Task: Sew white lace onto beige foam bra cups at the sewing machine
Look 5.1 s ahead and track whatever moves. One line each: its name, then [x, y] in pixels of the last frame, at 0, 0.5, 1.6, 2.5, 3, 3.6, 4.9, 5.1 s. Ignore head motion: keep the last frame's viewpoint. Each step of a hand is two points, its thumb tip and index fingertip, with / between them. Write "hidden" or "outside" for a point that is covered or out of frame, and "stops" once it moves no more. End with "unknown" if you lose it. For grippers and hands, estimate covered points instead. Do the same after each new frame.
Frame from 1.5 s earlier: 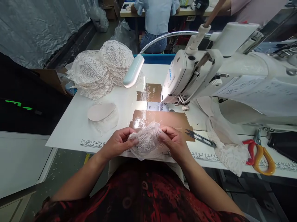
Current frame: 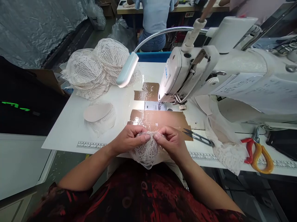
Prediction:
beige foam bra cup with white lace: [98, 113] [98, 113] [149, 108] [146, 107] [145, 135] [145, 133] [149, 127] [145, 122]
left hand: [152, 137]/[146, 142] [132, 99]/[129, 107] [158, 113]/[161, 110] [148, 113]/[154, 108] [149, 120]/[152, 112] [138, 106]/[130, 105] [153, 115]/[159, 108] [150, 112]/[157, 109]
right hand: [153, 134]/[157, 140] [177, 120]/[174, 122] [167, 118]/[158, 115] [167, 118]/[158, 113] [159, 127]/[154, 126] [160, 125]/[156, 125] [166, 118]/[161, 115] [167, 119]/[161, 118]

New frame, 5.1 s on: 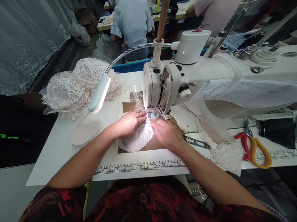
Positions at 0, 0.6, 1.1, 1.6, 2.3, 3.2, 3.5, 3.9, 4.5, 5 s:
beige foam bra cup with white lace: [136, 135] [138, 133] [138, 133] [138, 132] [138, 131] [137, 127] [135, 120] [133, 116] [133, 113] [136, 132]
left hand: [139, 124]/[146, 119] [142, 130]/[141, 133] [141, 133]/[145, 132] [143, 138]/[151, 135] [144, 138]/[151, 130] [140, 130]/[149, 123] [140, 123]/[148, 117] [141, 123]/[149, 121] [140, 119]/[147, 115] [144, 127]/[138, 131]
right hand: [157, 128]/[152, 127] [158, 128]/[152, 128] [161, 137]/[153, 138] [163, 137]/[154, 139] [161, 137]/[153, 135] [159, 132]/[152, 132] [156, 128]/[151, 127] [157, 126]/[149, 123] [158, 125]/[148, 121] [159, 125]/[150, 124]

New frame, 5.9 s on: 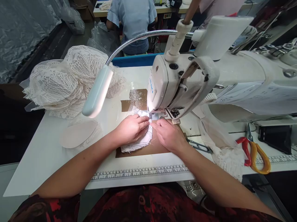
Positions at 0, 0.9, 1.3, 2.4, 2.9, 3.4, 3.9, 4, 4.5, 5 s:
beige foam bra cup with white lace: [137, 133] [138, 128] [137, 123] [136, 119] [136, 119] [136, 117] [136, 115] stops
left hand: [148, 129]/[150, 123] [148, 128]/[151, 122] [146, 127]/[150, 123] [146, 134]/[150, 128] [142, 132]/[151, 126] [142, 129]/[150, 125] [141, 133]/[145, 129] [143, 129]/[145, 130] [143, 123]/[141, 126] [145, 124]/[143, 129]
right hand: [159, 128]/[151, 125] [157, 126]/[151, 123] [158, 128]/[151, 124] [159, 129]/[150, 126] [159, 131]/[151, 129] [160, 128]/[151, 124] [158, 126]/[151, 123] [155, 128]/[149, 123] [154, 126]/[152, 130] [150, 128]/[148, 127]

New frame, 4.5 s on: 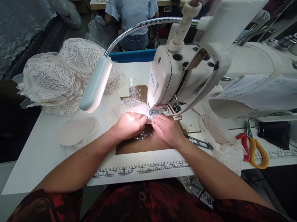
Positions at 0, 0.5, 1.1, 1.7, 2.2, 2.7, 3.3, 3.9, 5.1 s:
beige foam bra cup with white lace: [134, 111] [134, 111] [135, 112] [135, 112] [135, 111] [135, 111] [134, 109] [134, 107] [130, 99]
left hand: [143, 120]/[142, 123] [146, 120]/[144, 126] [147, 129]/[148, 127] [147, 129]/[147, 128] [148, 132]/[152, 129] [149, 127]/[151, 122] [147, 121]/[148, 116] [147, 124]/[150, 121] [140, 113]/[142, 107]
right hand: [154, 123]/[152, 127] [150, 124]/[148, 124] [149, 127]/[150, 130] [154, 132]/[151, 132] [158, 127]/[150, 124] [159, 129]/[151, 129] [158, 123]/[150, 120] [157, 125]/[151, 123] [157, 124]/[150, 120]

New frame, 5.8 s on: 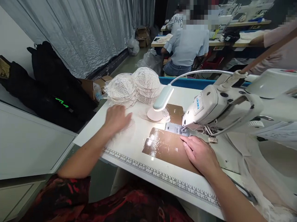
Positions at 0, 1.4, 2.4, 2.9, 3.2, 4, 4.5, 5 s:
beige foam bra cup with white lace: [121, 128] [170, 156] [166, 145] [165, 144] [164, 141] [164, 139] [166, 137] [168, 134]
left hand: [132, 114]/[126, 112] [178, 145]/[181, 141] [177, 139]/[182, 136] [177, 146]/[181, 140] [175, 142]/[180, 137] [177, 142]/[185, 140] [177, 140]/[183, 136] [176, 136]/[182, 135]

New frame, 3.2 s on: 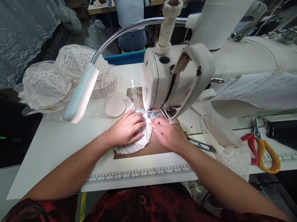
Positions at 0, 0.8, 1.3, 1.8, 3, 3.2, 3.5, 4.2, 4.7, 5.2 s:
beige foam bra cup with white lace: [135, 134] [134, 132] [135, 129] [136, 125] [133, 119] [133, 120] [133, 119] [134, 118] stops
left hand: [143, 133]/[147, 125] [145, 132]/[152, 126] [145, 129]/[150, 122] [143, 126]/[149, 120] [142, 132]/[148, 125] [141, 132]/[146, 125] [141, 131]/[149, 124] [143, 130]/[148, 122] [141, 132]/[147, 126] [142, 133]/[147, 131]
right hand: [158, 128]/[149, 126] [156, 127]/[149, 122] [155, 124]/[150, 122] [156, 126]/[150, 124] [157, 128]/[148, 124] [156, 129]/[147, 125] [156, 131]/[146, 129] [158, 127]/[150, 125] [158, 134]/[147, 132] [158, 135]/[149, 134]

